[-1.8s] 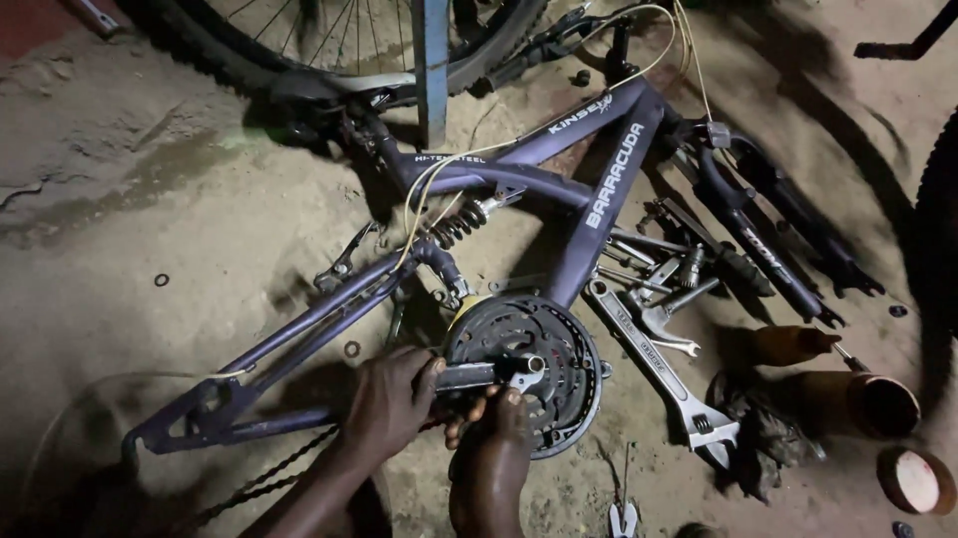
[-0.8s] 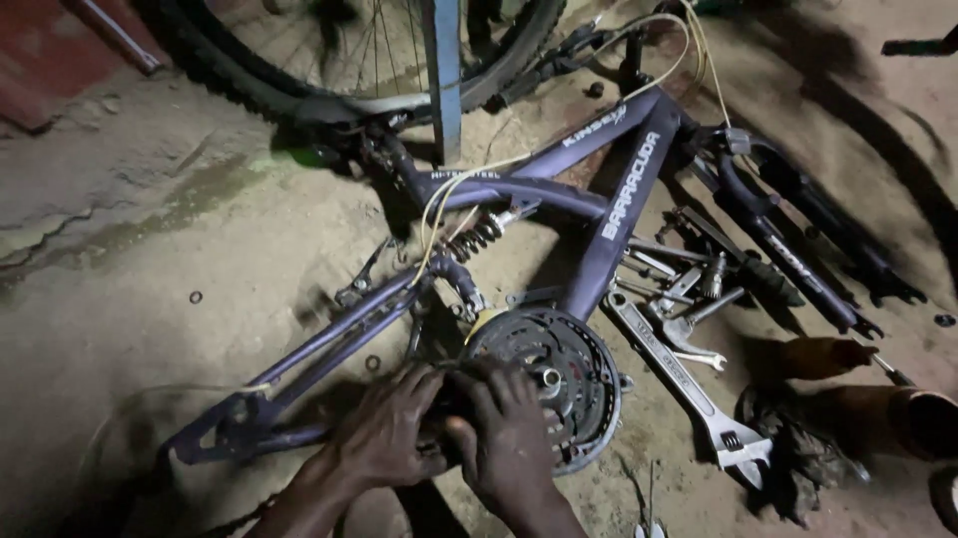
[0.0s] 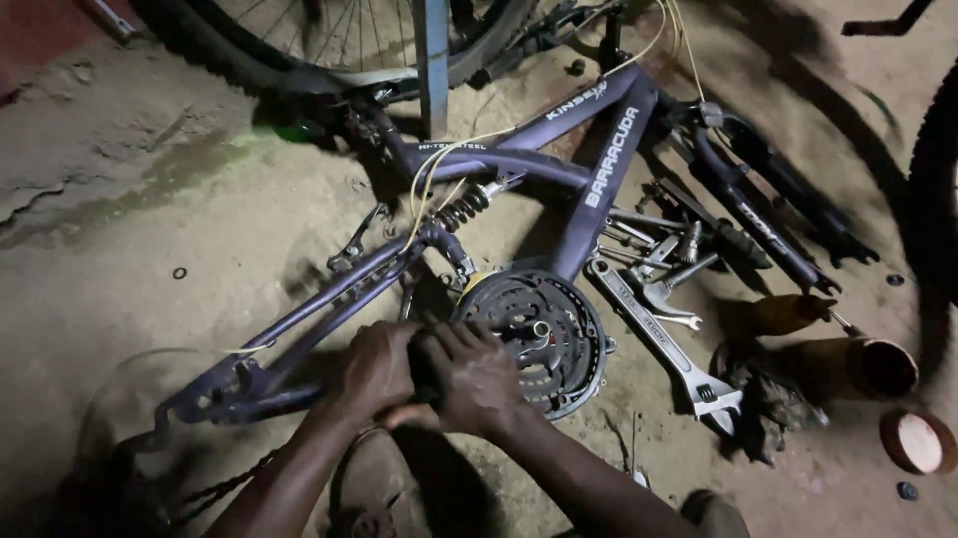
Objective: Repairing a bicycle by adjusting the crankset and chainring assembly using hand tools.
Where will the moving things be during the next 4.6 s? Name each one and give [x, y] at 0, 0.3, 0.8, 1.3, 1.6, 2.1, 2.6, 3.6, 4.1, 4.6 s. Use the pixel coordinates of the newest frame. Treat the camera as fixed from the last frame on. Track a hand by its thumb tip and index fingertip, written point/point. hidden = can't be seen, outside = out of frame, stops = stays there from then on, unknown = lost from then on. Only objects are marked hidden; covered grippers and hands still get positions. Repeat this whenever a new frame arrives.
crank puller with flat dark handle: [512, 342] [514, 339] [522, 346] [472, 357] [473, 357] [499, 416] stops
black crankset with chainrings: [528, 342] [530, 349] [532, 354] [527, 355] [527, 364] stops
left hand: [407, 372]/[417, 350] [426, 385]/[437, 334] [435, 398]/[440, 345] [455, 382]/[438, 331] [426, 393]/[406, 364] [427, 336]/[417, 284] [431, 318]/[434, 311] [377, 315]/[376, 300] [382, 405]/[381, 390] [416, 381]/[417, 354]
right hand: [397, 403]/[425, 347] [392, 382]/[431, 348] [394, 350]/[427, 334] [889, 151]/[879, 142] [498, 305]/[519, 287] [545, 324]/[531, 284] [597, 330]/[589, 306] unknown

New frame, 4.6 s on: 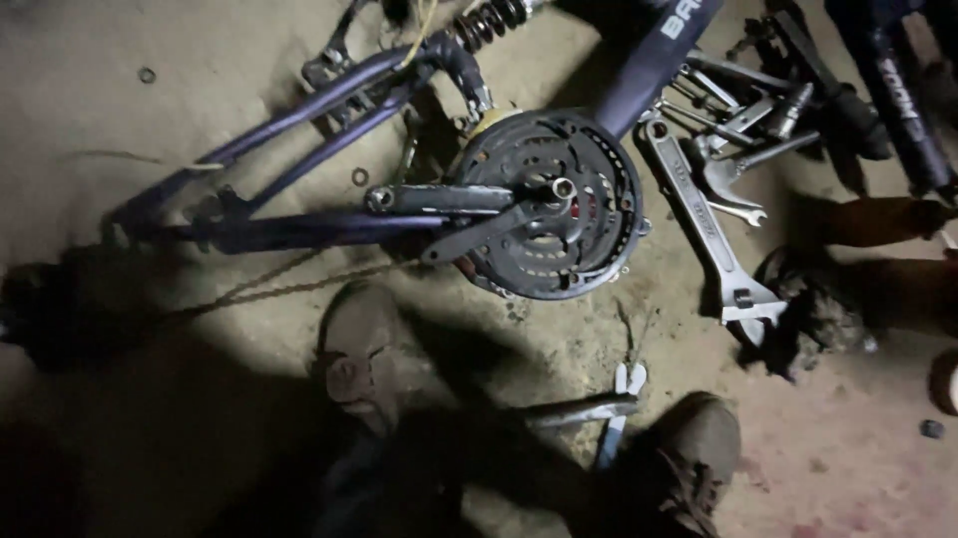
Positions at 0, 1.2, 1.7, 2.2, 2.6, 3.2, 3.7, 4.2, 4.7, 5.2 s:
crank puller with flat dark handle: [486, 229] [520, 182] [528, 173] [525, 177] [549, 184] [557, 197] [524, 181] [492, 153] [498, 178] [498, 176]
black crankset with chainrings: [545, 205] [545, 205] [545, 205] [559, 172] [577, 161] [564, 162] [567, 160] [566, 170] stops
left hand: [397, 161]/[401, 123] [429, 279]/[461, 246] [459, 255]/[446, 211] [401, 172]/[394, 139] [416, 142]/[419, 128] [450, 177]/[423, 143] [444, 170]/[423, 155] [419, 176]/[426, 160] [436, 153]/[430, 152] [433, 157]/[430, 150]

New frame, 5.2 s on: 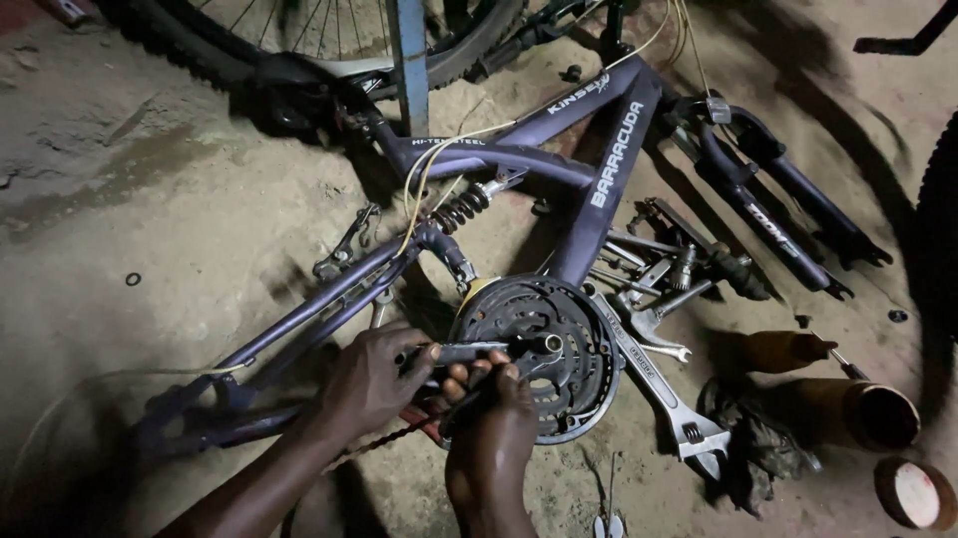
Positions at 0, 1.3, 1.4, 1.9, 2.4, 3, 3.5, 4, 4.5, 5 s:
crank puller with flat dark handle: [494, 384] [543, 395] [540, 393] [512, 384] [517, 384] [567, 393] [553, 387] [522, 391] [524, 388] [479, 371]
left hand: [426, 355]/[421, 348] [458, 371]/[436, 327] [457, 372]/[430, 343] [462, 382]/[442, 364] [459, 378]/[435, 369] [467, 378]/[432, 365] [468, 371]/[435, 354] [465, 374]/[436, 360] [454, 376]/[427, 365] [431, 387]/[440, 360]
right hand: [512, 367]/[487, 351] [557, 367]/[547, 399] [560, 373]/[548, 404] [535, 380]/[502, 391] [532, 364]/[498, 381] [580, 373]/[537, 385] [557, 378]/[537, 390] [534, 380]/[506, 385] [534, 376]/[504, 380] [505, 354]/[481, 353]

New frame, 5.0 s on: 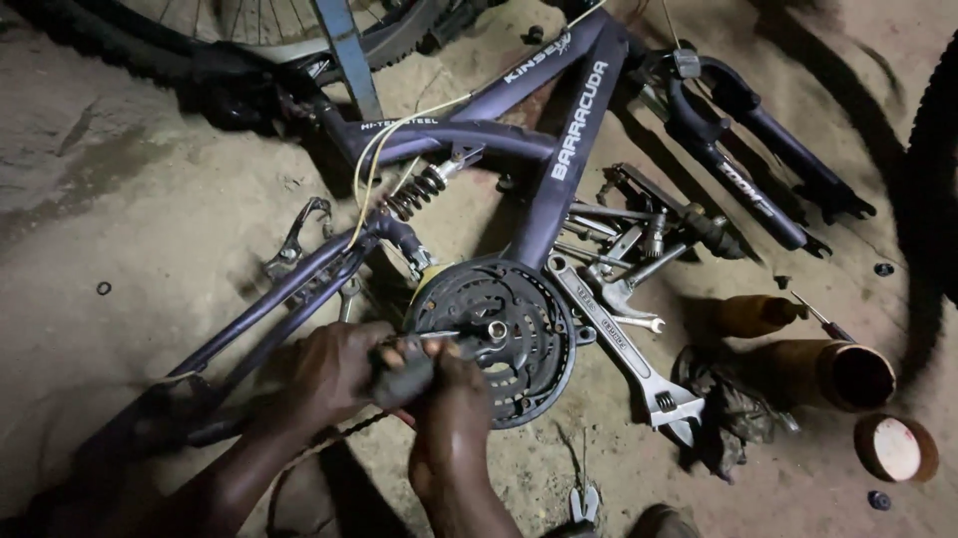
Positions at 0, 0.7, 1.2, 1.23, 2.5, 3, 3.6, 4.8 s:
crank puller with flat dark handle: [427, 368] [416, 338] [421, 307] [419, 311] [472, 380] [455, 367] [475, 373] [418, 335]
left hand: [391, 381]/[400, 353] [374, 347]/[391, 331] [377, 352]/[375, 350] [376, 351]/[375, 352] [422, 367]/[383, 343] [407, 379]/[393, 353] [414, 373]/[389, 348] [411, 368]/[385, 341]
right hand: [453, 349]/[428, 349] [428, 343]/[426, 342] [454, 314]/[433, 311] [451, 316]/[431, 313] [490, 369]/[472, 398] [486, 361]/[449, 375] [480, 365]/[450, 394] [502, 366]/[496, 335]

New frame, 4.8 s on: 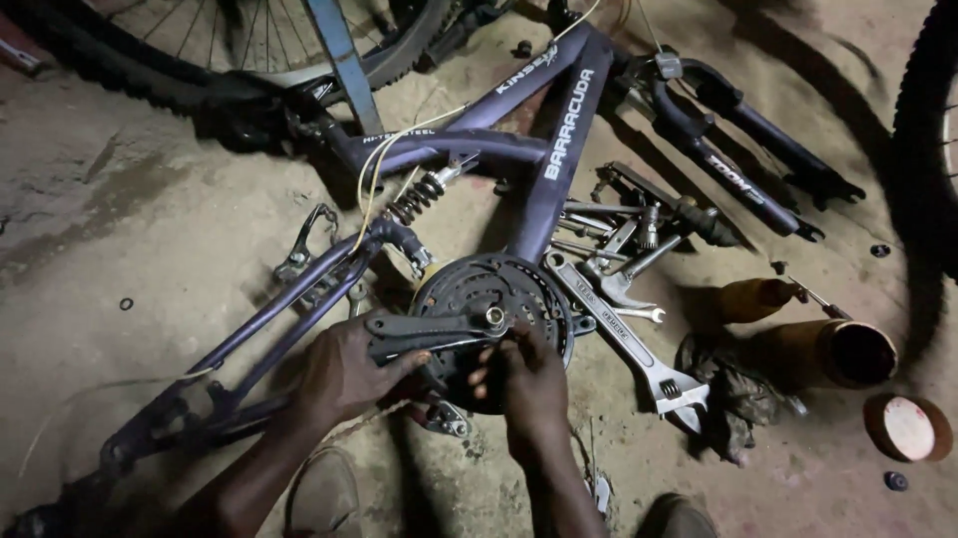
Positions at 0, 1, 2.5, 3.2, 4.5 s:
crank puller with flat dark handle: [427, 326] [432, 322] [435, 334] [430, 322] [516, 361]
left hand: [421, 358]/[396, 335] [405, 330]/[379, 324] [417, 349]/[408, 333] [412, 331]/[402, 321] [401, 373]/[380, 351]
right hand: [507, 351]/[500, 323] [509, 354]/[506, 330] [530, 346]/[513, 324] [656, 398]/[642, 390] [524, 361]/[500, 380]

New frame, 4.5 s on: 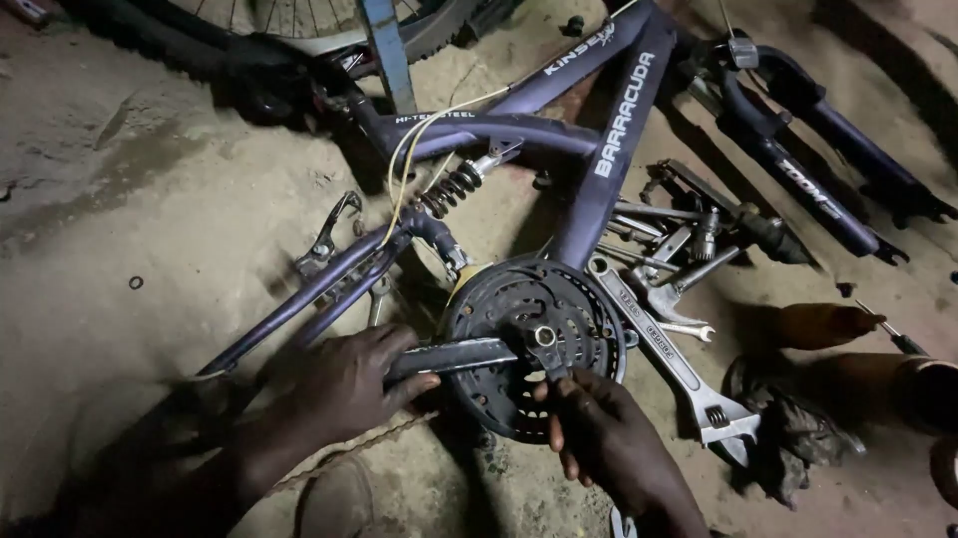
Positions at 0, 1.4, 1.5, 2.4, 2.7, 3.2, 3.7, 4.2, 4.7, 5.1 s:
crank puller with flat dark handle: [557, 377] [560, 380] [553, 384] [508, 395] [489, 380] [527, 393] [544, 388] [490, 375] [495, 382] [517, 388]
left hand: [429, 379]/[408, 353] [445, 379]/[424, 359] [446, 380]/[425, 361] [460, 382]/[423, 362] [438, 385]/[422, 368] [457, 383]/[423, 371] [456, 379]/[416, 350] [443, 392]/[431, 377] [439, 384]/[440, 360] [457, 385]/[425, 357]
right hand: [566, 379]/[537, 396] [562, 384]/[549, 407] [556, 387]/[531, 403] [527, 393]/[494, 403] [516, 381]/[476, 381] [542, 387]/[508, 410] [555, 381]/[537, 409] [524, 382]/[481, 392] [517, 375]/[481, 379] [518, 384]/[492, 399]

